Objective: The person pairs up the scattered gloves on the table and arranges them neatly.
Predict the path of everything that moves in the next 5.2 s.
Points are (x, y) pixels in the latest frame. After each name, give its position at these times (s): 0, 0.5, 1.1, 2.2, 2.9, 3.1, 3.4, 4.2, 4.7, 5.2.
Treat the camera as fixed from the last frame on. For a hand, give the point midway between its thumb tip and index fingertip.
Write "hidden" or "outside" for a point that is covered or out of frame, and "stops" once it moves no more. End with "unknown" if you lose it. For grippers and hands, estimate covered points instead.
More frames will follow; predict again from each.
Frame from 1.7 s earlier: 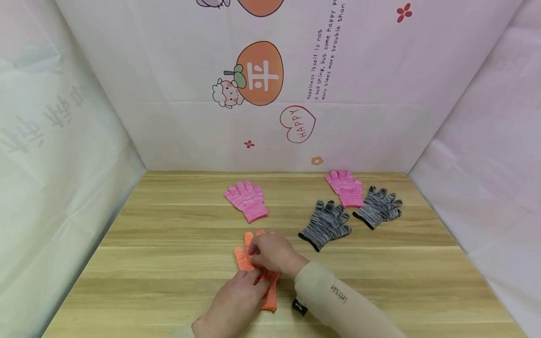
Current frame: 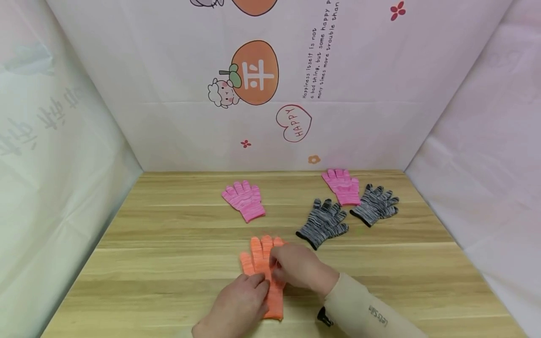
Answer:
left hand: (273, 297) (275, 300) (276, 299) (277, 299) (278, 299) (278, 299) (276, 296) (275, 293) (259, 258) (252, 228)
right hand: (279, 268) (277, 239) (274, 240) (274, 246) stops

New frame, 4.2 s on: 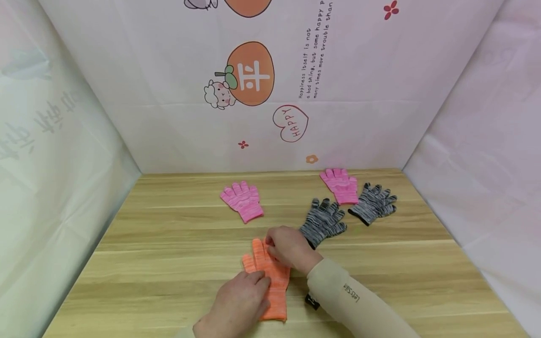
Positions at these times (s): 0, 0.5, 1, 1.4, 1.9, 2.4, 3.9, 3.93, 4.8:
pink knit glove: (244, 202) (244, 202) (244, 202) (244, 201) (244, 200) (243, 202) (232, 216) (232, 216) (228, 221)
left hand: (273, 293) (257, 258) (250, 228) (252, 218) (255, 217) (253, 220) (237, 234) (236, 234) (233, 242)

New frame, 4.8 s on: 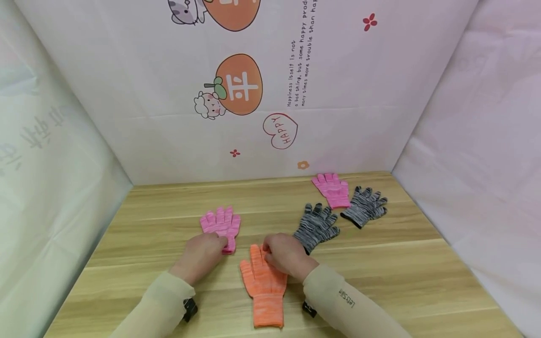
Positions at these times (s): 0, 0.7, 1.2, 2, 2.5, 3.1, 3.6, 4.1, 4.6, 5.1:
orange knit gloves: (266, 280) (266, 279) (266, 279) (266, 278) (266, 279) (268, 272) (269, 270) stops
pink knit glove: (221, 229) (220, 237) (218, 243) (214, 261) (214, 267) (217, 269) stops
left hand: (227, 250) (223, 256) (222, 264) (218, 285) (218, 293) (221, 296) (226, 297) (233, 294) (234, 296) (231, 291)
right hand: (270, 253) (269, 253) (270, 253) (270, 253) (270, 253) (271, 248) (271, 245) (272, 243) (272, 243) (274, 236)

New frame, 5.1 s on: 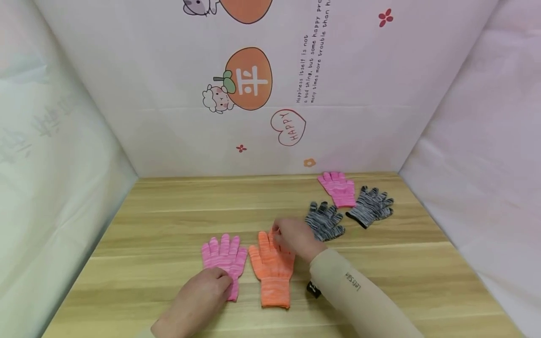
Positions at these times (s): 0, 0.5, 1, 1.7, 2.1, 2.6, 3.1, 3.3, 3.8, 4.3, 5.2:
right hand: (279, 233) (308, 208) (334, 196) (360, 198) (357, 204) (356, 206) (356, 203) (356, 203) (358, 200) (354, 198) (349, 184)

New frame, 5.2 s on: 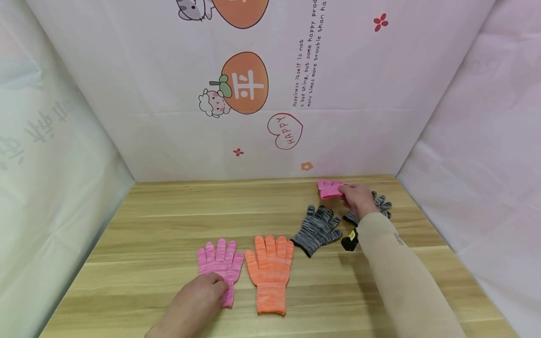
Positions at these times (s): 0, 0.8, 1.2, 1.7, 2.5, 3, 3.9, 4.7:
pink knit glove: (330, 190) (319, 190) (307, 192) (293, 198) (265, 211) (252, 219) (234, 234) (221, 249)
left hand: (229, 292) (228, 291) (227, 291) (228, 290) (228, 289) (228, 289) (225, 280) (214, 257)
right hand: (346, 187) (333, 183) (321, 188) (306, 192) (278, 206) (264, 215) (247, 227) (234, 243)

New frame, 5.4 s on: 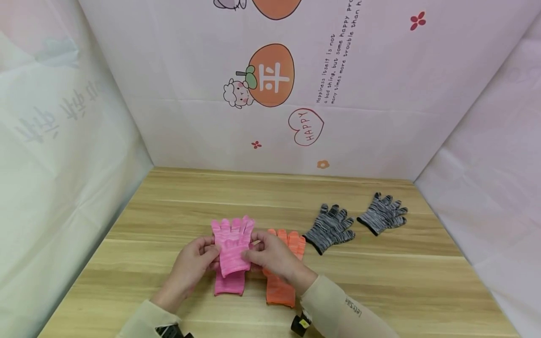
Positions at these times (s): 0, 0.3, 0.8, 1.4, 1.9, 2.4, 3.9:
pink knit glove: (233, 244) (233, 246) (231, 249) (229, 255) stops
left hand: (225, 245) (225, 246) (223, 248) (221, 254) (222, 257) (220, 258) (241, 277)
right hand: (249, 252) (249, 253) (250, 257) (248, 267) stops

